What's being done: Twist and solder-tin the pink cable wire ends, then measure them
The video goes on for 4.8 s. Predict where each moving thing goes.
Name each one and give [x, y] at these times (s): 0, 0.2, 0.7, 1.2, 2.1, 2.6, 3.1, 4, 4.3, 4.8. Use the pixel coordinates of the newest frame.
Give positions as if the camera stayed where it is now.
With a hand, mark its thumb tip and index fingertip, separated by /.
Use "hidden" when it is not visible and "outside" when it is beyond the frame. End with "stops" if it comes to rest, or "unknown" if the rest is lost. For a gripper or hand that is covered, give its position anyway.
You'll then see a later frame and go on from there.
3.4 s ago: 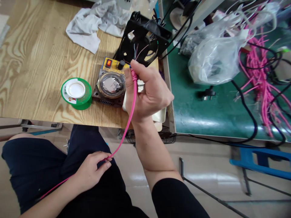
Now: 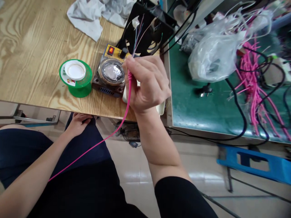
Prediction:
pink cable with stripped wire ends: [120, 127] [119, 126] [119, 126] [119, 126] [125, 118] [159, 156] hidden hidden hidden hidden
left hand: [90, 119]/[92, 119] [90, 119]/[92, 119] [90, 119]/[92, 119] [90, 119]/[92, 119] [89, 119]/[92, 119] [89, 124]/[94, 123] [80, 155]/[86, 150] unknown
right hand: [118, 73]/[126, 66] [117, 74]/[126, 65] [116, 74]/[123, 64] [118, 69]/[121, 64] [127, 63]/[131, 63] [195, 42]/[209, 37] unknown

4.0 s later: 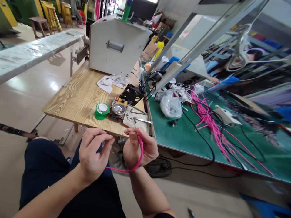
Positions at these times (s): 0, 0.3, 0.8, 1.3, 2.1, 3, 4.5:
pink cable with stripped wire ends: [136, 167] [140, 167] [138, 168] [144, 184] [133, 112] outside [146, 142]
left hand: [110, 137]/[111, 138] [105, 142]/[108, 142] [117, 148]/[114, 138] [98, 133]/[99, 131] [71, 139]/[73, 143] outside/[35, 205] [101, 147]/[104, 145]
right hand: [131, 132]/[138, 131] [135, 133]/[143, 132] [134, 128]/[137, 127] [136, 130]/[135, 126] [131, 99]/[132, 98] [91, 148]/[101, 134] [129, 105]/[130, 104]

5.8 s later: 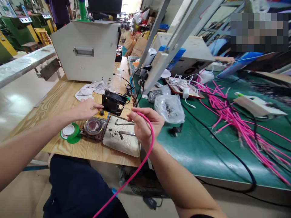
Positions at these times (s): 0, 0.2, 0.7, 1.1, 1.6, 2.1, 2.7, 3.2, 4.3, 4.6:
pink cable with stripped wire ends: [140, 166] [141, 166] [139, 167] [138, 168] [133, 170] [114, 171] [110, 168] stops
left hand: [97, 110]/[103, 109] [97, 110]/[104, 108] [99, 109]/[106, 109] [98, 110]/[107, 110] [76, 114]/[85, 108] [72, 182]/[79, 179] [71, 184]/[77, 176] stops
right hand: [129, 113]/[131, 111] [128, 114]/[130, 112] [125, 115]/[127, 112] [124, 115]/[126, 113] [117, 120]/[119, 118] [97, 124]/[101, 121] [98, 127]/[98, 125] stops

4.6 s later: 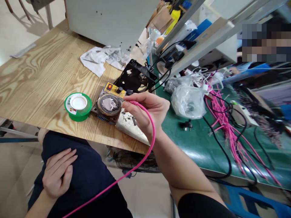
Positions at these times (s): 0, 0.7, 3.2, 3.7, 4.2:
pink cable with stripped wire ends: [140, 163] [158, 152] hidden hidden hidden
right hand: [121, 103]/[123, 100] [155, 87]/[151, 89] unknown

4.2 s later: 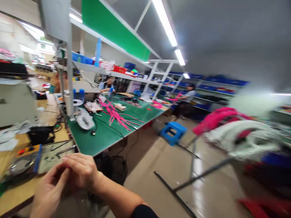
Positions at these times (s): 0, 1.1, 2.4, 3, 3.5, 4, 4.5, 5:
pink cable with stripped wire ends: hidden [37, 210] outside [29, 216] outside [36, 214] [35, 206] [43, 167]
right hand: [65, 170]/[60, 161] [18, 181]/[23, 179] [4, 189]/[17, 187] [0, 191]/[13, 188] [22, 183]/[4, 189] [24, 191]/[11, 202] [32, 184]/[18, 188] [27, 150]/[36, 147]

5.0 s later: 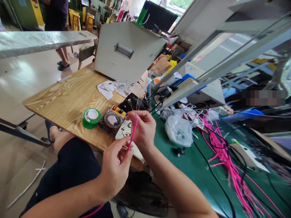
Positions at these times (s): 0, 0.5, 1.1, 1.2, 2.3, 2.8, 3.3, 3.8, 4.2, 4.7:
pink cable with stripped wire ends: [130, 144] [130, 138] [130, 136] stops
left hand: [131, 149]/[134, 140] [123, 150]/[129, 137] [118, 146]/[129, 135] stops
right hand: [131, 112]/[134, 115] [118, 118]/[122, 119] stops

